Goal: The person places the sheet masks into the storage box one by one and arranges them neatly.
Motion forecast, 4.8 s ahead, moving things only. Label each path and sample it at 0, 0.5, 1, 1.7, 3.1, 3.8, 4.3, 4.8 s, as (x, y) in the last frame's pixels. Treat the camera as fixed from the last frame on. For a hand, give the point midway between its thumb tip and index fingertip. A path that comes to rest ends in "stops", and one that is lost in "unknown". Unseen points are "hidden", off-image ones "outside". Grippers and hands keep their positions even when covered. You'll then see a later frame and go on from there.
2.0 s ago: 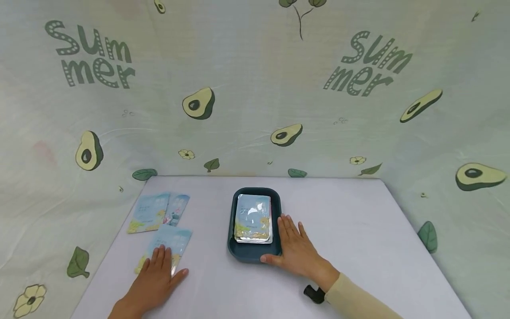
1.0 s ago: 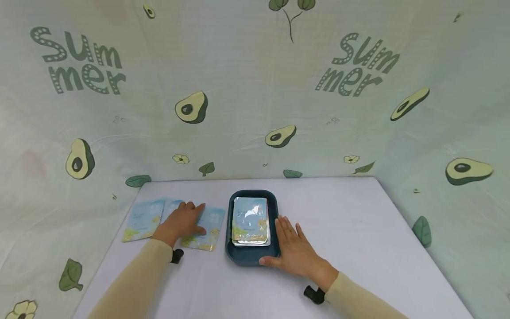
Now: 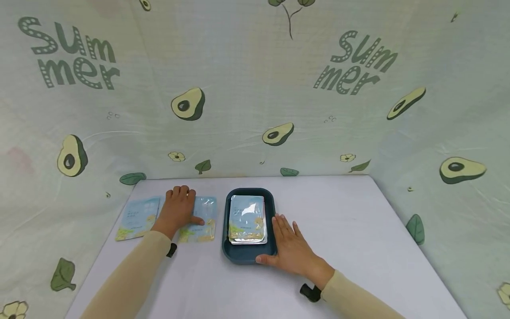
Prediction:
light blue and yellow sheet mask packet: (197, 219) (196, 214) (197, 215) (195, 214) (246, 215) stops
left hand: (196, 212) (192, 206) (188, 205) (187, 210) (239, 208) (238, 210) (213, 202) (145, 223)

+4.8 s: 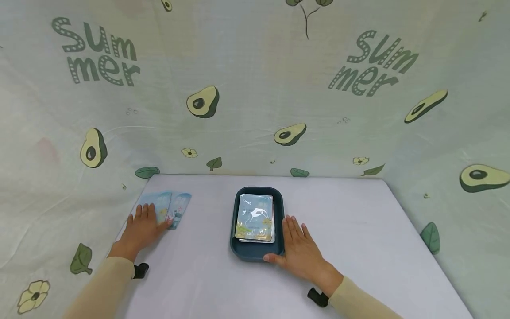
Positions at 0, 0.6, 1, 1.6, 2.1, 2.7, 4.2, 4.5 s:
light blue and yellow sheet mask packet: (152, 211) (170, 215) (199, 220) (205, 220) (204, 219) (201, 209) (203, 211) (208, 207)
left hand: (158, 216) (185, 224) (211, 231) (199, 214) (196, 216) (191, 203) (191, 206) (195, 200)

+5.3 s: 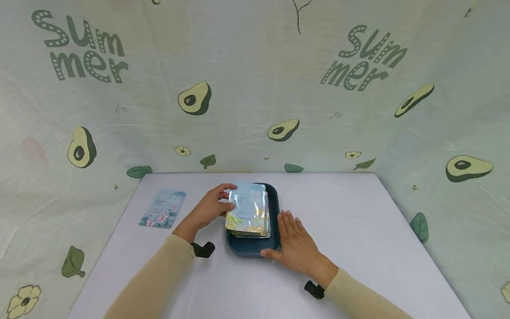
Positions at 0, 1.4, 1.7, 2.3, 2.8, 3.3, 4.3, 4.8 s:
blue sheet mask packet with pink flowers: (163, 208) (163, 208) (163, 208) (163, 208) (163, 208) (163, 208) (167, 210) (198, 224)
left hand: (236, 198) (239, 198) (238, 202) (236, 199) (235, 199) (228, 197) (166, 218) (203, 231)

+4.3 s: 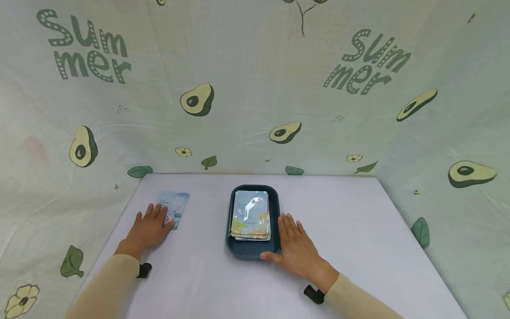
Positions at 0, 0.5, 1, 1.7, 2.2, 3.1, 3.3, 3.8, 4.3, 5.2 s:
blue sheet mask packet with pink flowers: (167, 210) (198, 225) (198, 226) (199, 220) (200, 210) (203, 212) (203, 212) (202, 212) (205, 209) (241, 207)
left hand: (167, 218) (203, 232) (200, 223) (199, 217) (196, 204) (192, 206) (193, 208) (192, 205) (194, 202) (233, 198)

